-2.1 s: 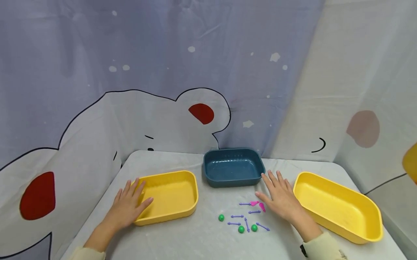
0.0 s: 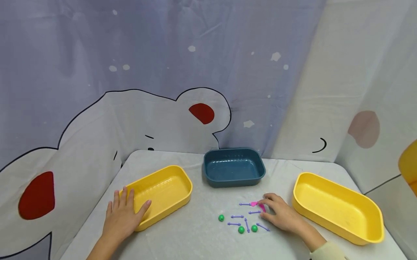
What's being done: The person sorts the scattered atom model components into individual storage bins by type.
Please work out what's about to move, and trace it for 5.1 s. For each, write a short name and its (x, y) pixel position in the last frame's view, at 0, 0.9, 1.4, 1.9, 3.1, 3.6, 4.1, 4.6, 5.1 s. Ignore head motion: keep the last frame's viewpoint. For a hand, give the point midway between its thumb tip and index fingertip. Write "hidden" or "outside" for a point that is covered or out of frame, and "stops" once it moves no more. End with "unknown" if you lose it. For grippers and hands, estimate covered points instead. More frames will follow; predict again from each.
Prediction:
purple connector stick: (255, 212) (255, 212) (253, 209) (244, 205) (205, 191) (189, 187) (174, 183) (164, 179) (173, 185)
right hand: (256, 208) (256, 211) (255, 209) (246, 204) (209, 191) (193, 187) (179, 183) (170, 178) (175, 176)

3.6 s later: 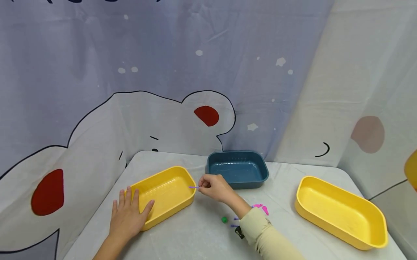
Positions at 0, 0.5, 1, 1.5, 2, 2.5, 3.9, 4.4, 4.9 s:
purple connector stick: (195, 187) (180, 183) (171, 179) (179, 185) stops
right hand: (197, 188) (183, 183) (174, 179) (179, 177) (200, 181) (222, 188) (250, 206) stops

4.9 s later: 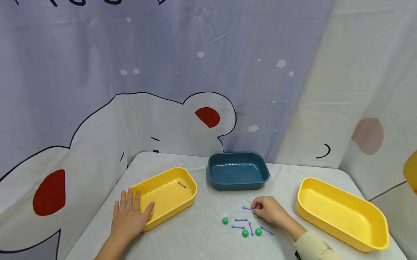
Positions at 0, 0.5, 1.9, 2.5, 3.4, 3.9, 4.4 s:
purple connector stick: (248, 209) (248, 204) (214, 192) (195, 185) (173, 183) (172, 180) (166, 188)
right hand: (250, 209) (249, 207) (216, 192) (197, 186) (176, 183) (174, 181) (180, 176)

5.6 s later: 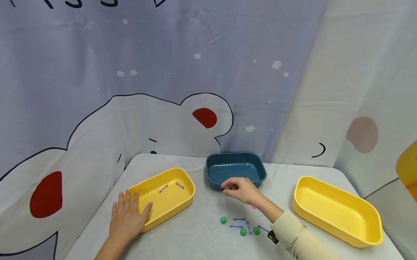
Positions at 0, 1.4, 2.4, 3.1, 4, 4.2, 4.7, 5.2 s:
purple connector stick: (264, 229) (264, 229) (264, 229) (264, 229) (264, 228) (263, 226) (259, 216) (249, 208)
right hand: (220, 189) (260, 209) (267, 228) (266, 232) (265, 230) (264, 227) (260, 217) (250, 209)

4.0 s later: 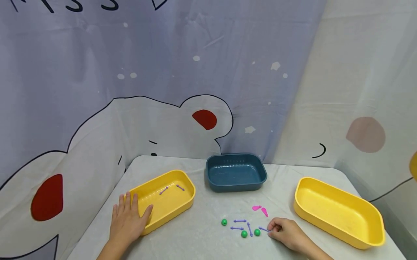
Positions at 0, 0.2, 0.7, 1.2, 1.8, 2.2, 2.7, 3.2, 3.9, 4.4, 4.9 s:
purple connector stick: (265, 230) (264, 228) (260, 217) (249, 209) (233, 203) (222, 199) (210, 195) (199, 191) (186, 186) (177, 185) (176, 182)
right hand: (266, 231) (264, 229) (261, 219) (251, 210) (234, 204) (223, 200) (212, 196) (201, 192) (187, 187) (179, 185) (177, 183)

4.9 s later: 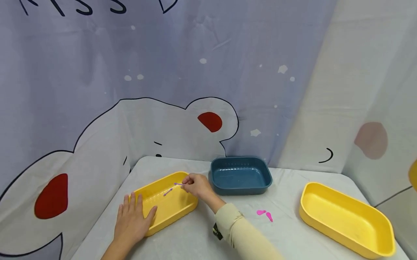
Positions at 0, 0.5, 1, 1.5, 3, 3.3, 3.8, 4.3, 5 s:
right hand: (181, 185) (179, 183) (186, 180) (200, 184) (239, 206) (242, 211) (244, 219) (244, 222) (245, 224)

